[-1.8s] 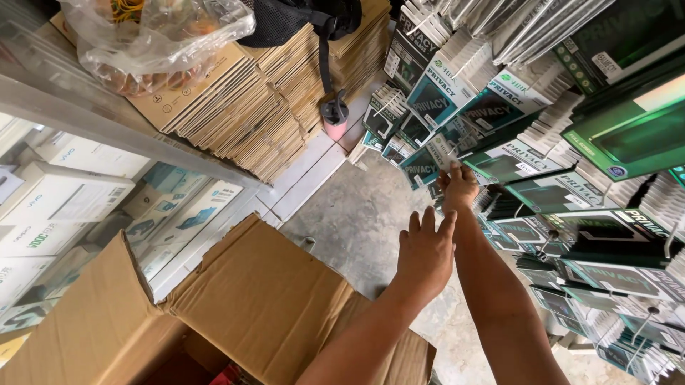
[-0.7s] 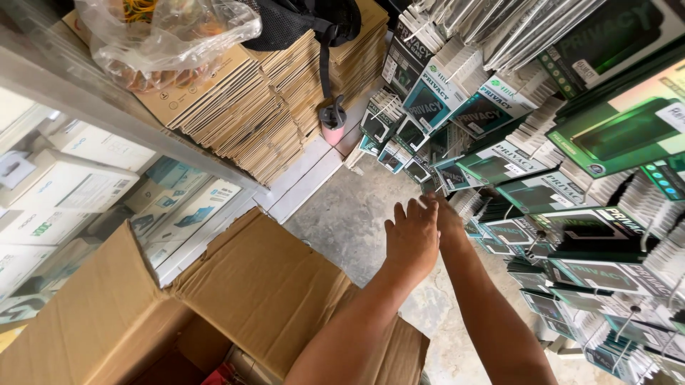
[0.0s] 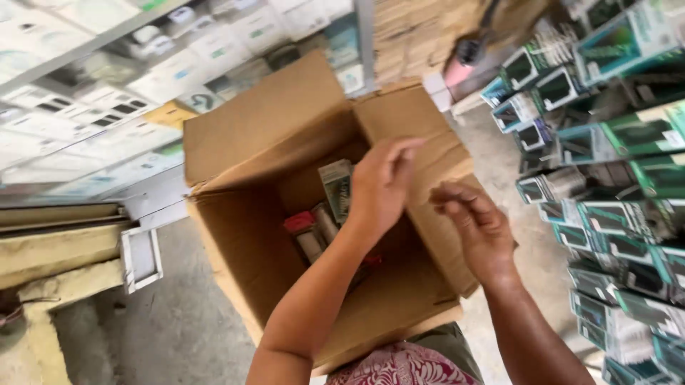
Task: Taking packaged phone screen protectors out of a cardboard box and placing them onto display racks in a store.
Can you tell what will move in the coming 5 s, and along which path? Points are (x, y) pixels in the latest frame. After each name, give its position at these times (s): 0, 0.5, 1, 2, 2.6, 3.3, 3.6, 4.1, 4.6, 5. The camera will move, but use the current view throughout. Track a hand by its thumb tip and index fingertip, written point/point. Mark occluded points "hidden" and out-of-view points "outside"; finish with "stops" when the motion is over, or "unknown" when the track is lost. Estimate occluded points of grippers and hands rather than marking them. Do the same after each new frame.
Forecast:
teal and white privacy screen protector pack: (338, 189) (338, 189) (341, 193) (361, 214) (447, 208) (584, 164) (586, 163) (552, 135) (562, 128) (578, 118)
left hand: (411, 153)/(418, 139) (349, 199)/(338, 188) (350, 212)/(322, 202) (342, 239)/(348, 230) (412, 215)/(418, 215) (585, 193)/(604, 159) (592, 155)/(608, 135) (587, 160)/(612, 126) (585, 142)/(615, 110) (584, 138)/(611, 106)
right hand: (449, 204)/(444, 187) (347, 222)/(344, 200) (349, 213)/(348, 193) (377, 196)/(377, 172) (515, 207)/(528, 187) (662, 188)/(659, 183) (631, 169)/(633, 169) (596, 131)/(593, 133) (598, 120)/(595, 123) (606, 116)/(614, 119)

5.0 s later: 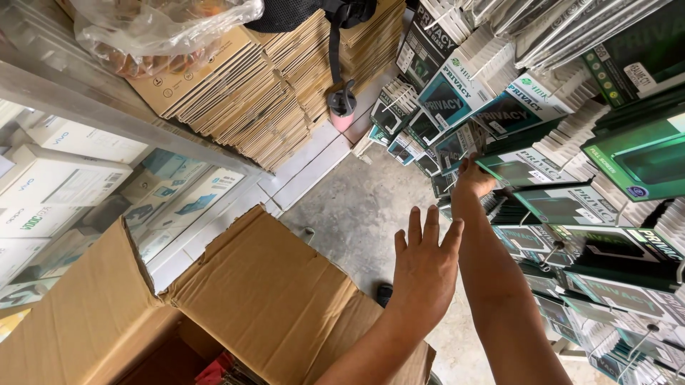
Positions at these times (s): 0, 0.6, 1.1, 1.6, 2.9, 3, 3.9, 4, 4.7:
teal and white privacy screen protector pack: (247, 325) (247, 325) (247, 325) (247, 325) outside outside outside outside (520, 298)
left hand: (444, 259)/(457, 218) (441, 250)/(449, 215) (455, 305)/(461, 273) (190, 366)/(189, 353) outside outside outside outside (475, 296)/(475, 268)
right hand: (477, 154)/(484, 154) (465, 163)/(461, 167) (455, 271)/(441, 264) outside outside outside outside outside (568, 309)/(567, 294)

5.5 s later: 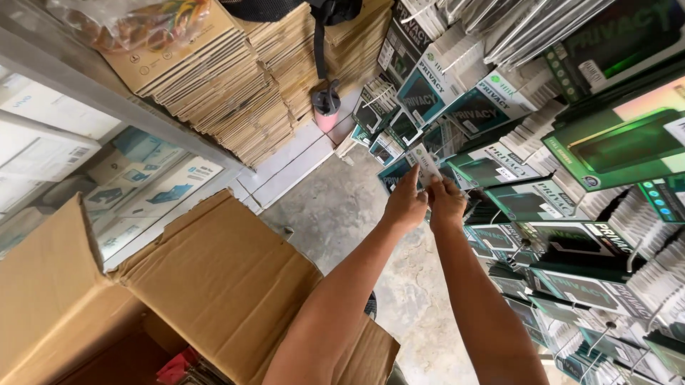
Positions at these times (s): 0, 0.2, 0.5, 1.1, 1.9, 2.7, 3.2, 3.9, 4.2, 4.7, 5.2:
teal and white privacy screen protector pack: (411, 171) (415, 156) (426, 142) (435, 140) hidden (421, 148) (421, 148) (421, 148) (421, 148) hidden hidden
teal and white privacy screen protector pack: (230, 310) (230, 310) (230, 310) (230, 310) (230, 310) (233, 294) (249, 287) (197, 338) (212, 369) (313, 318) (428, 234)
left hand: (423, 191)/(416, 163) (422, 190)/(414, 161) (422, 188)/(414, 162) (421, 185)/(413, 161) (262, 346)/(272, 321) (240, 322)/(214, 317) (252, 314)/(251, 326) outside outside outside (415, 295)/(385, 245)
right hand: (436, 177)/(434, 177) (438, 161)/(436, 161) (444, 151)/(445, 154) (442, 157)/(441, 161) (299, 328)/(287, 319) outside/(161, 376) outside/(172, 368) outside outside outside/(351, 373) (469, 312)/(469, 294)

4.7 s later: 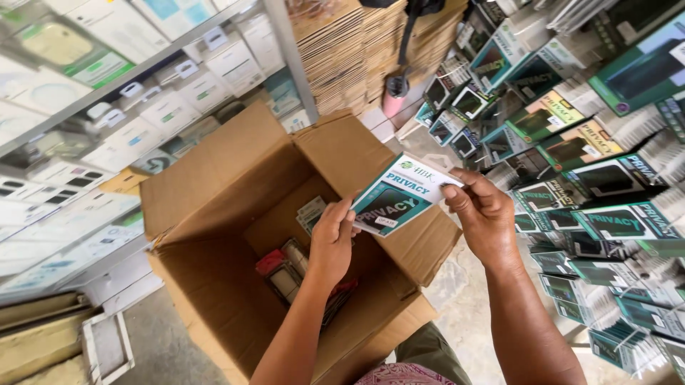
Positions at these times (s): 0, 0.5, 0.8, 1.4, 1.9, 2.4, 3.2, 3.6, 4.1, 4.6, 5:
teal and white privacy screen protector pack: (400, 196) (491, 154) (490, 143) (474, 129) (488, 120) (488, 119) (488, 119) (488, 119) (488, 119) (488, 119) hidden
teal and white privacy screen protector pack: (312, 216) (312, 216) (312, 216) (312, 216) (312, 216) (312, 216) (312, 216) (312, 216) (293, 222) (258, 222) (307, 228)
left hand: (354, 213)/(359, 195) (487, 163)/(470, 123) (502, 162)/(498, 121) (493, 142)/(496, 107) (493, 138)/(496, 106) (491, 141)/(493, 112) (272, 192)/(269, 186) (308, 233)/(282, 225) (320, 227)/(282, 221) (300, 234)/(249, 225) (324, 251)/(280, 230)
right hand: (447, 190)/(452, 171) (528, 163)/(528, 157) (519, 147)/(519, 144) (500, 117)/(499, 117) (508, 112)/(513, 115) (494, 142)/(483, 139) (338, 201)/(337, 187) (285, 217)/(277, 207) (285, 214)/(278, 204) (289, 222)/(285, 195) (333, 208)/(334, 193)

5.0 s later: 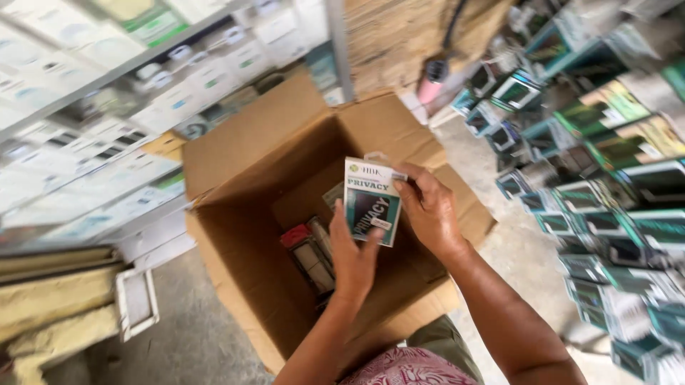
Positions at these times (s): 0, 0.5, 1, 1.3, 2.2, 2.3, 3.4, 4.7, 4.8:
teal and white privacy screen protector pack: (371, 202) (442, 192) (537, 166) (548, 156) (523, 119) (527, 118) (550, 109) stops
teal and white privacy screen protector pack: (334, 199) (334, 199) (334, 199) (334, 199) hidden hidden hidden (353, 210) (353, 209)
left hand: (380, 229)/(338, 202) (407, 213)/(410, 200) (490, 158)/(501, 142) (540, 146)/(545, 116) (551, 129)/(563, 101) (549, 124)/(559, 97) (554, 124)/(558, 96) (356, 208)/(329, 208) (356, 209)/(333, 208)
right hand: (398, 185)/(401, 170) (515, 175)/(524, 159) (628, 171)/(625, 164) (602, 159)/(605, 155) (556, 109)/(553, 110) (556, 108)/(553, 109) (536, 145)/(528, 143) (355, 204)/(351, 182) (357, 202)/(353, 181)

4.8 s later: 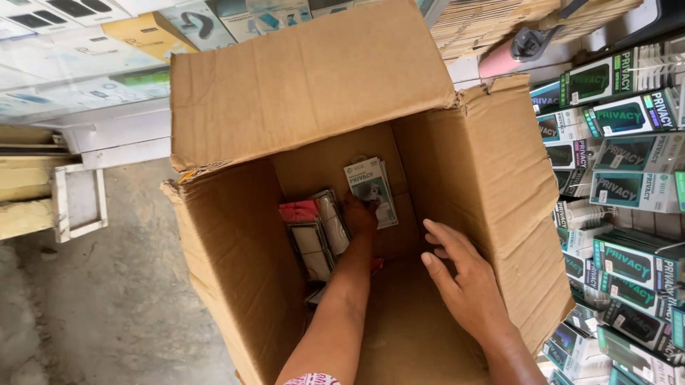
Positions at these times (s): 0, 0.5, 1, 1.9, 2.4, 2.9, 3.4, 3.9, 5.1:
teal and white privacy screen protector pack: (369, 190) (362, 182) (457, 281) outside outside (646, 176) (655, 154) (666, 141) outside
left hand: (379, 202)/(351, 190) (349, 192)/(345, 188) (413, 278)/(410, 250) (650, 274)/(666, 256) outside outside outside outside (415, 186)/(419, 171)
right hand: (428, 255)/(429, 220) (419, 251)/(419, 220) (511, 269)/(535, 243) outside outside (663, 195)/(660, 192) (666, 171)/(662, 171) (671, 160)/(673, 166) (502, 276)/(501, 258)

